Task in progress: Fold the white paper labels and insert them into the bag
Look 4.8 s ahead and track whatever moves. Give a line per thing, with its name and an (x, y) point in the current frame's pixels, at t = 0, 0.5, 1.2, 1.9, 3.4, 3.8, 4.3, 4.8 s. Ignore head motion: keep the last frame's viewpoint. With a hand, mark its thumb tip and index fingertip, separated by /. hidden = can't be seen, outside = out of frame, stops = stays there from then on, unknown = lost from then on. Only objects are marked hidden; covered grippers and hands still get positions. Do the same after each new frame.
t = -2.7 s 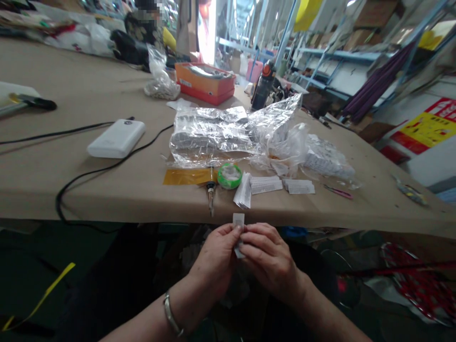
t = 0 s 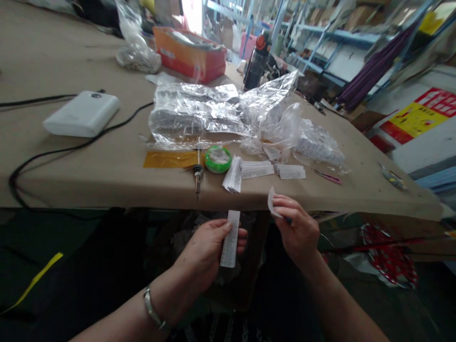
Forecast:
white paper label: (273, 202) (219, 240) (220, 245) (219, 264) (199, 227) (196, 215) (195, 209) (196, 207)
left hand: (237, 225)/(241, 226) (229, 226)/(229, 225) (226, 227)/(233, 229) (231, 245)/(237, 253) (207, 230)/(210, 235) (193, 213)/(198, 215) (191, 207)/(198, 210) (191, 204)/(197, 207)
right hand: (273, 217)/(269, 215) (228, 253)/(222, 254) (231, 228)/(233, 217) (229, 255)/(210, 240) (204, 224)/(207, 228) (198, 211)/(199, 215) (201, 205)/(200, 208) (200, 202)/(201, 207)

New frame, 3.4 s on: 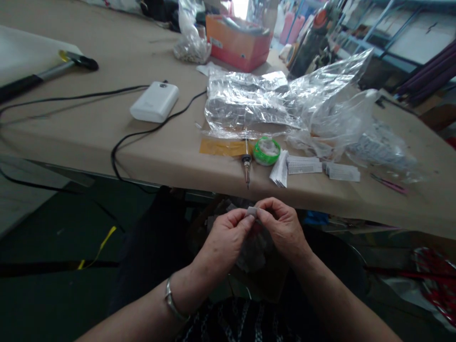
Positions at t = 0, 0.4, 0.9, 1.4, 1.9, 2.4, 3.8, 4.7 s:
white paper label: (252, 213) (248, 201) (247, 195) (247, 193) hidden hidden hidden hidden
white paper label: hidden hidden hidden hidden (278, 168) (292, 176) (277, 221) hidden
white paper label: hidden hidden hidden hidden hidden hidden (307, 182) (278, 225)
left hand: (260, 217)/(262, 222) (247, 199)/(250, 202) (244, 193)/(249, 197) (244, 190)/(248, 194) (232, 205)/(237, 202) (241, 215)/(246, 216) (283, 210)/(286, 211) (288, 212)/(290, 213)
right hand: (257, 211)/(258, 215) (251, 198)/(250, 202) (252, 193)/(250, 196) (252, 190)/(251, 194) (277, 165)/(273, 159) (288, 185)/(287, 175) (313, 194)/(306, 193) (316, 211)/(318, 190)

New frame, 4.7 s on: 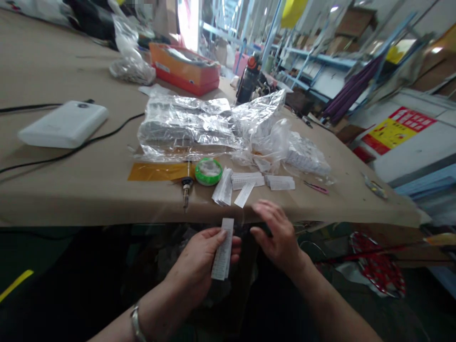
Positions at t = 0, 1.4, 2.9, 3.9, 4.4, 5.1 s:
white paper label: hidden (209, 253) (194, 285) (186, 283) (177, 258) (178, 269)
left hand: (232, 232)/(235, 232) (218, 239)/(218, 244) (213, 262)/(212, 271) (202, 256)/(205, 263) (181, 238)/(186, 234) (188, 244)/(195, 246)
right hand: (255, 226)/(255, 205) (213, 274)/(202, 271) (208, 262)/(200, 246) (199, 254)/(194, 238) (176, 303)/(200, 235) (190, 271)/(195, 239)

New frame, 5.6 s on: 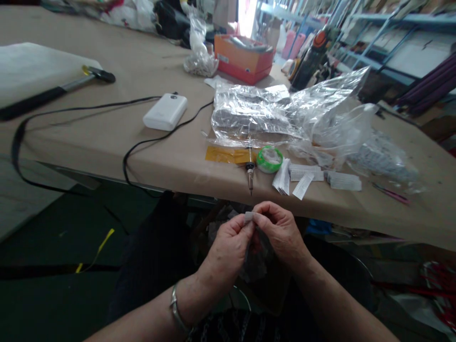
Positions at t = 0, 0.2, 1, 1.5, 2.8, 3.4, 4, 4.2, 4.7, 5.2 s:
white paper label: (249, 219) (251, 208) (251, 201) (251, 198) hidden hidden hidden hidden hidden hidden
white paper label: hidden hidden hidden hidden (273, 216) (272, 228) (276, 223) hidden hidden hidden
white paper label: (303, 185) (303, 185) (303, 185) (303, 185) (303, 185) (301, 208) (274, 231) (271, 231) (272, 236) hidden
white paper label: hidden hidden hidden hidden hidden hidden hidden hidden (351, 198) (269, 235)
left hand: (259, 220)/(264, 230) (253, 211)/(257, 211) (249, 198)/(253, 202) (249, 200)/(253, 204) (284, 209)/(285, 210) (280, 217)/(285, 218) (280, 220)/(283, 218) (280, 219)/(282, 221) (282, 224)/(284, 226) (276, 225)/(280, 222)
right hand: (254, 215)/(256, 220) (254, 205)/(255, 210) (255, 199)/(253, 202) (254, 203)/(254, 202) (287, 235)/(279, 227) (304, 221)/(296, 214) (286, 245)/(281, 228) (326, 202)/(341, 180) (352, 209)/(345, 202) (276, 246)/(266, 243)

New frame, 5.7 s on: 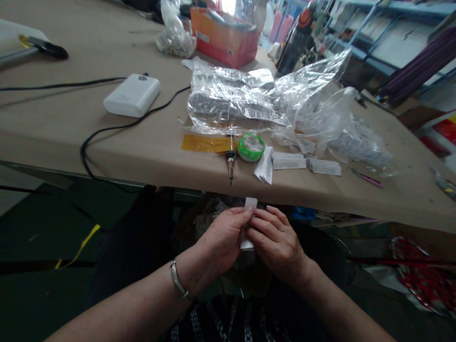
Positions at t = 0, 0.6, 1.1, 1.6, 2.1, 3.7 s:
white paper label: (249, 224) (253, 241) (244, 235) (242, 235) (235, 230) (230, 190)
left hand: (256, 211)/(259, 213) (266, 226)/(269, 236) (256, 221)/(260, 231) (253, 220)/(258, 228) (246, 214)/(250, 225) (227, 188)/(232, 190)
right hand: (253, 239)/(243, 234) (266, 233)/(251, 219) (252, 221)/(248, 201) (251, 219)/(248, 200) (245, 209)/(246, 212) (235, 186)/(234, 191)

